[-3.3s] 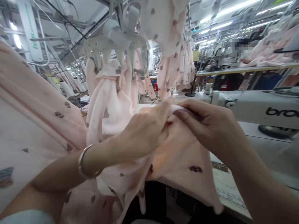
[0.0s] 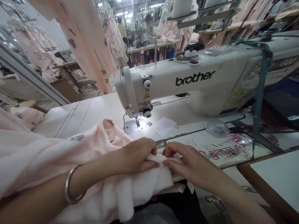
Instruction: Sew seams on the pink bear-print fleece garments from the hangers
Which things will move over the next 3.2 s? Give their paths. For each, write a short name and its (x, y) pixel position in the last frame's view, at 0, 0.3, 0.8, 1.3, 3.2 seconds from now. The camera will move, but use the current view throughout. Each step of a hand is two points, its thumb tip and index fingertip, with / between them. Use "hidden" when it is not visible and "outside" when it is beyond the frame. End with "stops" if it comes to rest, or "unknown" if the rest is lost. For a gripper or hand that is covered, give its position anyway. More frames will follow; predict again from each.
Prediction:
pink bear-print fleece garment: (93, 174) (86, 174) (86, 169) (88, 166) (87, 157)
left hand: (158, 165)/(155, 156) (149, 156)/(145, 153) (152, 150)/(148, 154) (150, 147)/(147, 151) (133, 122)/(132, 125)
right hand: (167, 159)/(170, 161) (152, 149)/(158, 150) (158, 149)/(161, 149) (154, 147)/(157, 151) (145, 119)/(144, 120)

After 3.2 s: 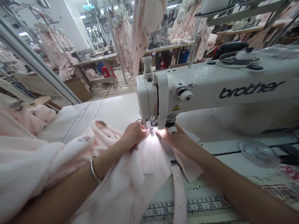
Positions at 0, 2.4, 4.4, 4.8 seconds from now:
left hand: (147, 132)/(145, 135) (136, 123)/(134, 122) (121, 175)/(120, 175) (98, 207)/(99, 212)
right hand: (162, 131)/(161, 132) (180, 143)/(180, 150) (132, 216)/(141, 182) (123, 194)/(124, 172)

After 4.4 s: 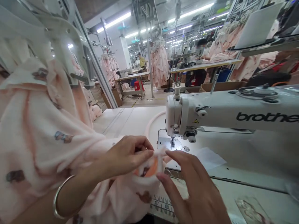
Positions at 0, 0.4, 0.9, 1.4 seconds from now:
pink bear-print fleece garment: (70, 152) (69, 151) (52, 157) (96, 164)
left hand: (152, 154)/(150, 156) (140, 162)/(139, 167) (136, 172)/(133, 166) (187, 214)/(184, 212)
right hand: (159, 172)/(165, 160) (155, 159)/(155, 152) (145, 166)/(153, 182) outside/(202, 208)

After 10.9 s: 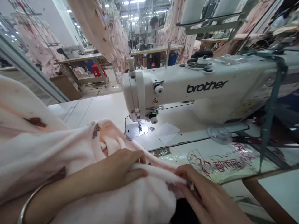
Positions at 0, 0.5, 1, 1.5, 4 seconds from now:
pink bear-print fleece garment: (84, 162) (86, 165) (82, 162) (75, 168) (68, 149)
left hand: (145, 175)/(145, 172) (168, 171)/(161, 161) (150, 161)/(147, 166) (150, 167)/(150, 164) (136, 126)/(135, 128)
right hand: (182, 184)/(173, 178) (177, 161)/(177, 164) (157, 156)/(158, 158) (159, 164)/(158, 165) (153, 142)/(143, 144)

